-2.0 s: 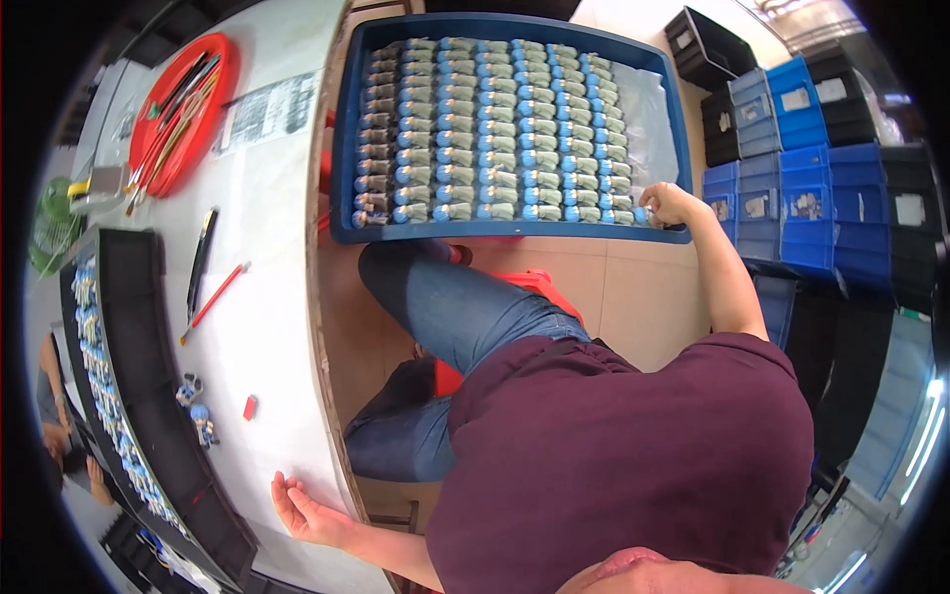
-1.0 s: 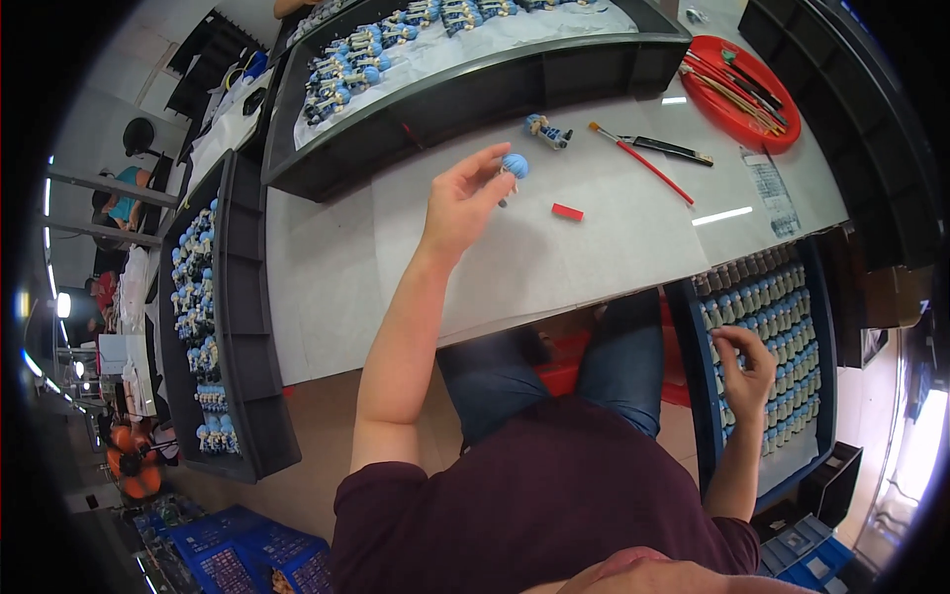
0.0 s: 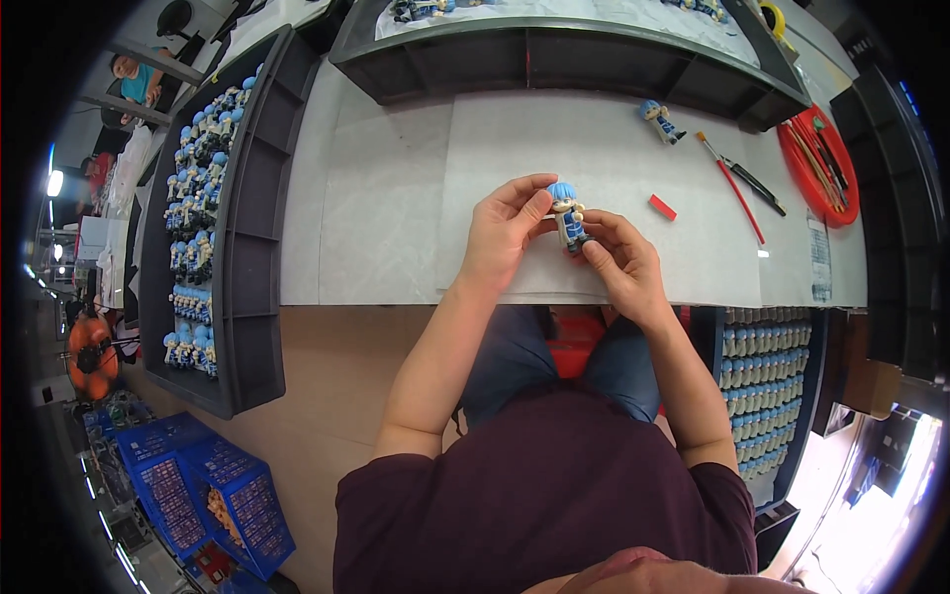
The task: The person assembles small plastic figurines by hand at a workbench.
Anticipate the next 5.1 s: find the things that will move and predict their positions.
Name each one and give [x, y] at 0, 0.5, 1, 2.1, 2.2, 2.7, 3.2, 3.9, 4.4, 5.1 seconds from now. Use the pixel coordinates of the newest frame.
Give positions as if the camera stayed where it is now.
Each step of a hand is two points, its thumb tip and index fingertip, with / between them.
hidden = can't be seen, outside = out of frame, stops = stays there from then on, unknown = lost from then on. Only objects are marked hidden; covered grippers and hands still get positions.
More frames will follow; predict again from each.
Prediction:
left hand: [544, 193]/[555, 179] [539, 191]/[553, 176] [540, 192]/[555, 177] [544, 193]/[551, 172] [545, 193]/[551, 172] [553, 194]/[571, 201] [552, 192]/[569, 201] [560, 204]/[564, 186] [559, 207]/[568, 190] [557, 222]/[564, 186]
right hand: [586, 245]/[579, 214] [579, 251]/[581, 214] [582, 249]/[577, 218] [577, 253]/[576, 220] [576, 253]/[576, 220] [594, 248]/[588, 216] [596, 247]/[589, 216] [592, 242]/[599, 204] [579, 252]/[612, 200] [594, 243]/[601, 217]

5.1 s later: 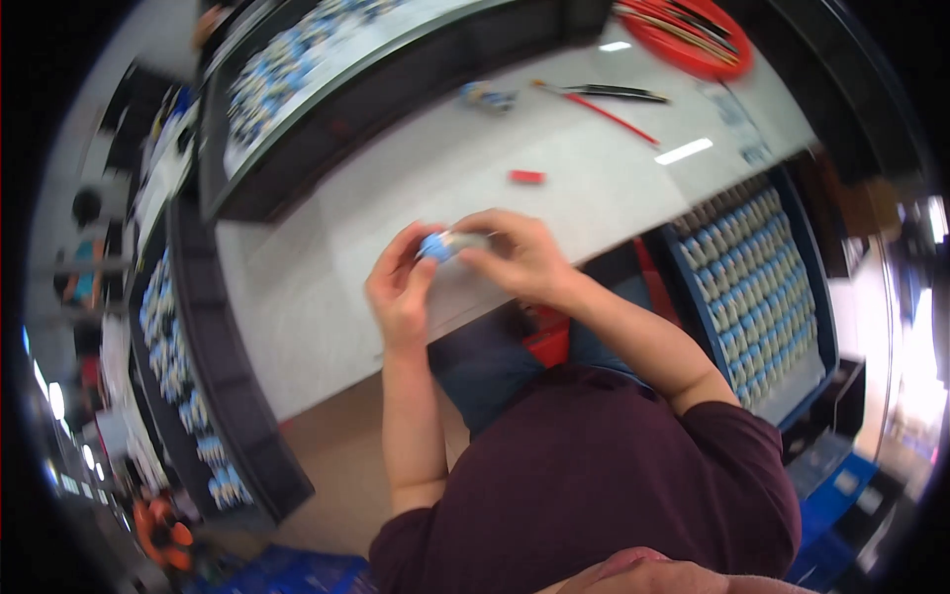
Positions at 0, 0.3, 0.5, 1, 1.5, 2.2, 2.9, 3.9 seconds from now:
blue-haired figurine: [450, 244] [654, 202] [799, 302] [745, 419] hidden hidden hidden hidden
blue-haired figurine: [487, 97] [487, 97] [487, 97] [487, 97] [487, 97] [482, 94] [462, 153] [462, 153]
left hand: [428, 257]/[416, 223] [405, 265]/[396, 232] [400, 259]/[396, 231] [399, 253]/[399, 228] [459, 264]/[457, 243] [445, 294]/[444, 267] [315, 49]/[317, 24] [326, 21]/outside
right hand: [468, 256]/[463, 229] [652, 216]/[661, 187] [796, 312]/[805, 301] [745, 429]/[752, 419] [762, 408]/[770, 401] [494, 112]/[484, 82] outside outside

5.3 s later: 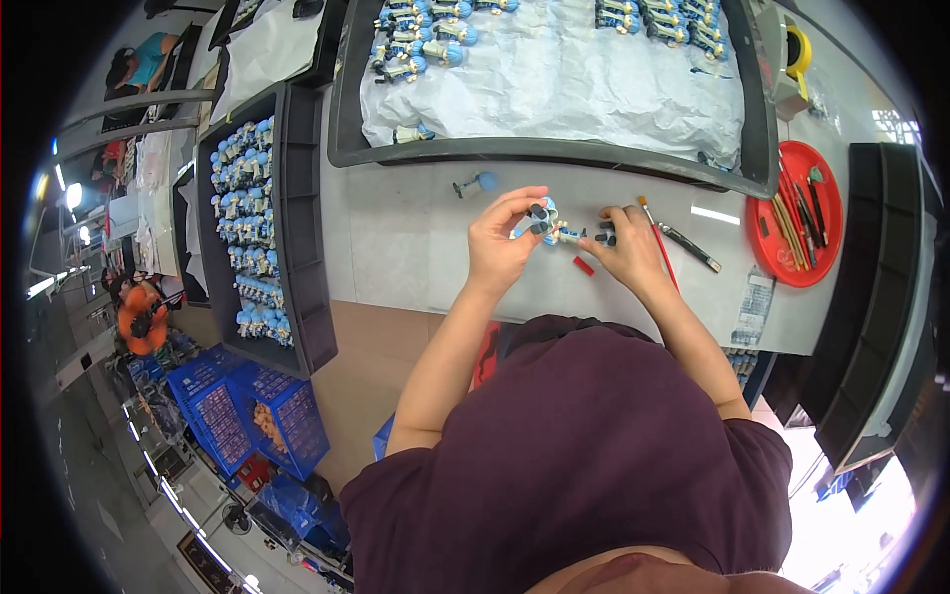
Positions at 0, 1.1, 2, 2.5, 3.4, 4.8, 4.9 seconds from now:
bunch of blue-haired figurines: [537, 220] hidden [499, 248] stops
blue-haired figurine: hidden [546, 198] [499, 97] [485, 79] [481, 75] [471, 58] [472, 63]
left hand: [546, 228]/[545, 204] [552, 213]/[559, 194] [510, 119]/[492, 89] [491, 102]/[479, 76] [476, 98]/[476, 74] [473, 84]/[476, 65] [472, 79]/[476, 60]
right hand: [585, 240]/[605, 216] [568, 210]/[562, 187] [554, 95]/[535, 79] [507, 75]/[504, 56] [497, 73]/[507, 41] [508, 66]/[495, 21] [515, 57]/[508, 11]

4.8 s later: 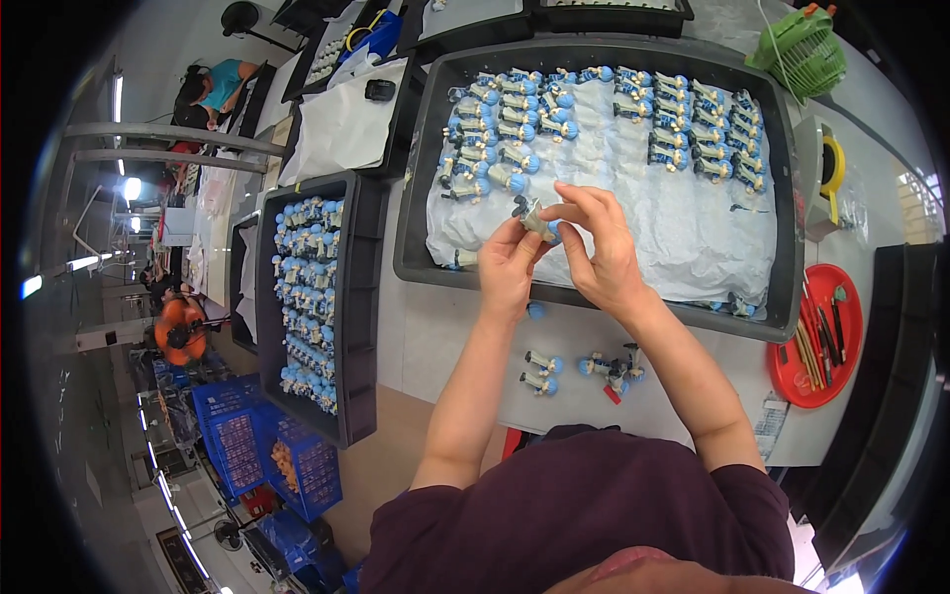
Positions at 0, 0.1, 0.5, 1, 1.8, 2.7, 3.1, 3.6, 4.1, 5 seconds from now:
blue-haired figurine: [534, 220] [533, 218] [534, 211] [558, 156] [469, 54] [507, 20] outside outside stops
left hand: [533, 231]/[537, 210] [532, 227]/[538, 205] [526, 222]/[533, 199] [567, 193]/[558, 161] [552, 111]/[546, 94] [559, 58]/[551, 48] [555, 26]/[546, 22] [465, 78]/[447, 69] [398, 151]/[382, 163] [398, 149]/[382, 166]
right hand: [566, 225]/[559, 185] [573, 221]/[572, 181] [569, 222]/[556, 194] [586, 165]/[585, 137] [593, 105]/[554, 82] [671, 250]/[668, 226] [664, 250]/[660, 229] [661, 250]/[657, 233] [664, 251]/[660, 237] unknown

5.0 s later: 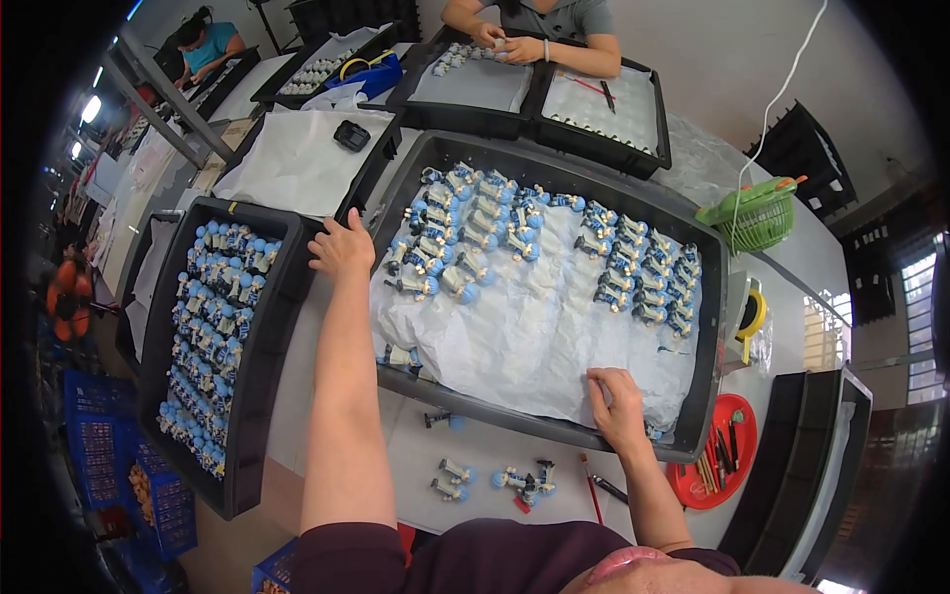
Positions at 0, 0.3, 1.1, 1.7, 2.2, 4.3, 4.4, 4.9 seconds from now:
blue-haired figurine: [543, 46] [543, 46] [543, 46] [543, 46] [577, 132] hidden hidden hidden

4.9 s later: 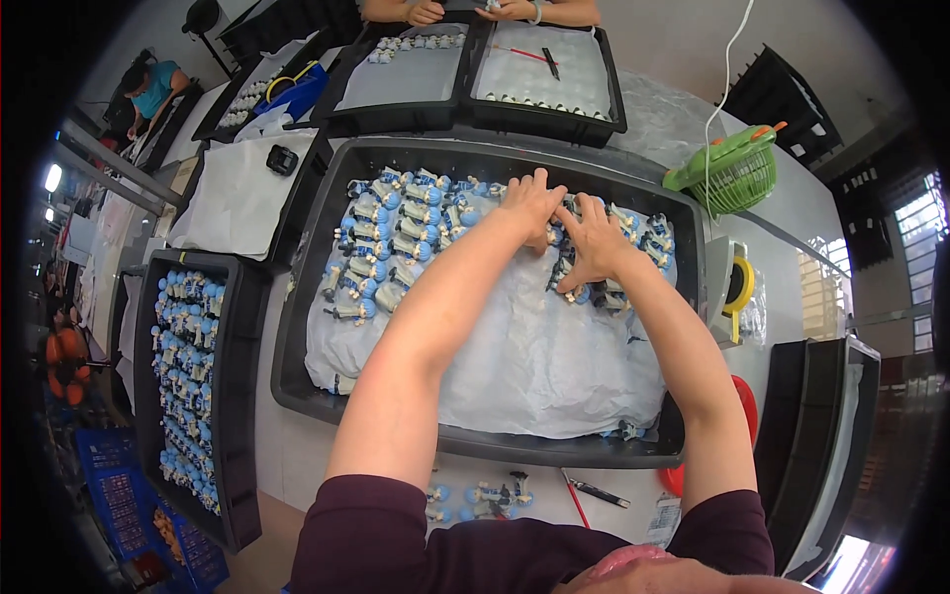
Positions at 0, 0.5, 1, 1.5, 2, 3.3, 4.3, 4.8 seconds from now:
bunch of blue-haired figurines: [549, 220] [534, 219] [496, 251] [542, 279] [454, 322] [424, 473] stops
bunch of blue-haired figurines: [570, 260] [573, 260] [573, 257] [579, 248] [576, 259] [481, 493] stops
blue-haired figurine: hidden hidden hidden hidden hidden [465, 538] [419, 552] [412, 535]
left hand: [537, 251]/[561, 192] [528, 241]/[533, 193] [507, 235]/[508, 240] [546, 250]/[551, 267] [435, 308]/[468, 300] [417, 492]/[397, 450] [419, 540]/[428, 522] [400, 506]/[416, 495]
right hand: [567, 290]/[557, 208] [563, 283]/[551, 196] [569, 284]/[561, 227] [564, 285]/[554, 236] [565, 268]/[581, 248] [456, 516]/[451, 485] [425, 539]/[433, 528] [431, 534]/[426, 514]

